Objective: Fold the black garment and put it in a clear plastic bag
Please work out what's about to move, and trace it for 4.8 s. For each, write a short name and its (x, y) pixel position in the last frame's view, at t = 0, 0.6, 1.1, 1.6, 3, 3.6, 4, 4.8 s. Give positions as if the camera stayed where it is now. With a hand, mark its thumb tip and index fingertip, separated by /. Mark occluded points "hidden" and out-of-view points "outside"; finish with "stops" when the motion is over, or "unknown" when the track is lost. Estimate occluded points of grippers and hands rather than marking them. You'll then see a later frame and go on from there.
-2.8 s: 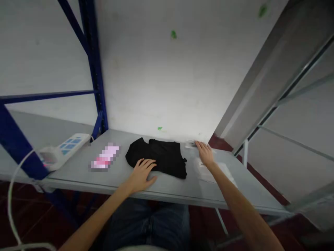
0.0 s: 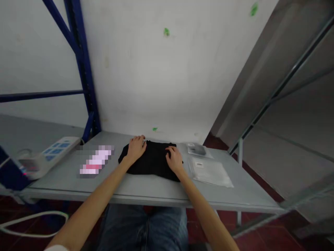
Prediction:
black sock-like garment: (153, 157) (152, 155) (154, 157) (157, 156) (153, 161) (152, 163) (153, 165) (153, 161)
left hand: (145, 142)/(145, 140) (153, 144)/(152, 144) (152, 144)/(152, 141) (150, 142)/(154, 138) (136, 143)/(138, 142) (120, 164)/(131, 159) (123, 169)/(128, 166) (131, 151)/(129, 150)
right hand: (168, 154)/(165, 150) (147, 155)/(148, 147) (159, 145)/(160, 142) (174, 146)/(173, 144) (177, 157)/(174, 156) (179, 181)/(174, 175) (185, 180)/(180, 177) (180, 151)/(179, 148)

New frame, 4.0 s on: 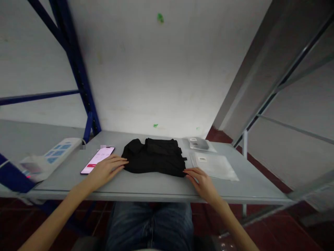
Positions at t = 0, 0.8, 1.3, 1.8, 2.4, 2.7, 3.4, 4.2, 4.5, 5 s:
black sock-like garment: (154, 162) (154, 158) (150, 157) (150, 157) (151, 157) (151, 156) (153, 151) (162, 153) (157, 156) (159, 153)
left hand: (124, 167)/(130, 164) (133, 149)/(130, 148) (131, 151)/(129, 148) (133, 145)/(130, 138) (137, 146)/(129, 143) (137, 149)/(132, 145) (143, 138)/(140, 136) (157, 140)/(156, 141) (152, 149)/(147, 155) (145, 147)/(142, 151)
right hand: (188, 176)/(182, 173) (182, 146)/(180, 143) (144, 162)/(148, 151) (144, 163)/(148, 152) (143, 163)/(147, 152) (143, 163)/(148, 152) (157, 156)/(159, 145) (175, 150)/(174, 143) (165, 155)/(167, 147) (175, 156)/(175, 148)

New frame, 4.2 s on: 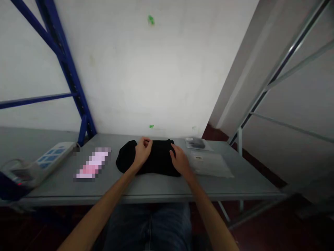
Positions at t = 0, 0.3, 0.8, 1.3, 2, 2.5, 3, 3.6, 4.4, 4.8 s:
black sock-like garment: (158, 154) (153, 157) (154, 154) (163, 157) (153, 155) (156, 157) (159, 161) (156, 160) (152, 167) (152, 167)
clear plastic bag with label: (211, 165) (211, 165) (211, 165) (211, 165) (211, 165) (211, 165) (211, 165) (209, 166) (161, 153) (158, 151)
left hand: (153, 141)/(152, 142) (149, 150)/(143, 157) (141, 148)/(138, 153) (164, 152)/(160, 150) (148, 147)/(146, 151) (153, 151)/(149, 148) (151, 158)/(148, 155) (149, 157)/(147, 156) (149, 160)/(150, 157) (148, 161)/(150, 161)
right hand: (171, 151)/(170, 143) (162, 155)/(163, 148) (171, 156)/(171, 148) (179, 155)/(179, 149) (159, 149)/(161, 148) (164, 152)/(165, 152) (172, 158)/(173, 154) (201, 172)/(199, 172) (158, 160)/(151, 158) (158, 160)/(155, 160)

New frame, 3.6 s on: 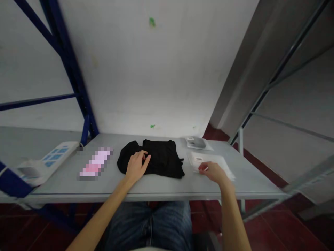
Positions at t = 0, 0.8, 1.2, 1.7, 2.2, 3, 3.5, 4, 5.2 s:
clear plastic bag with label: (210, 165) (162, 151) (159, 150) (157, 150) (155, 151) (151, 148) (146, 145) (146, 144) (143, 147)
left hand: (150, 156)/(148, 155) (150, 159)/(152, 156) (149, 160)/(151, 160) (141, 157)/(142, 157) (147, 162)/(146, 163) (144, 159)/(145, 159) (136, 156)/(141, 151) (138, 157)/(141, 148) (137, 156)/(140, 147)
right hand: (201, 171)/(200, 171) (159, 159)/(152, 157) (159, 159)/(156, 159) (181, 154)/(179, 153) (175, 155)/(173, 153) (154, 156)/(151, 155) (147, 155)/(145, 145) (146, 154)/(144, 143) (160, 155)/(164, 153)

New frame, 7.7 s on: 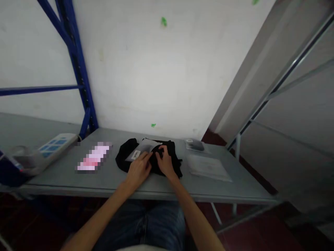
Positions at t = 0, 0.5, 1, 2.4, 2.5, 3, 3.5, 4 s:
black sock-like garment: (153, 153) (149, 151) (147, 149) (147, 153) (148, 153) (153, 155) (153, 157) (155, 155)
clear plastic bag with label: (144, 149) (144, 150) (143, 148) (146, 150) (146, 151) (153, 153) (152, 155) (154, 153)
left hand: (148, 162)/(154, 153) (149, 163)/(156, 154) (144, 161)/(152, 151) (157, 161)/(159, 160) (155, 161)/(158, 160) (135, 160)/(137, 160) (140, 147)/(135, 155) (141, 147)/(139, 150)

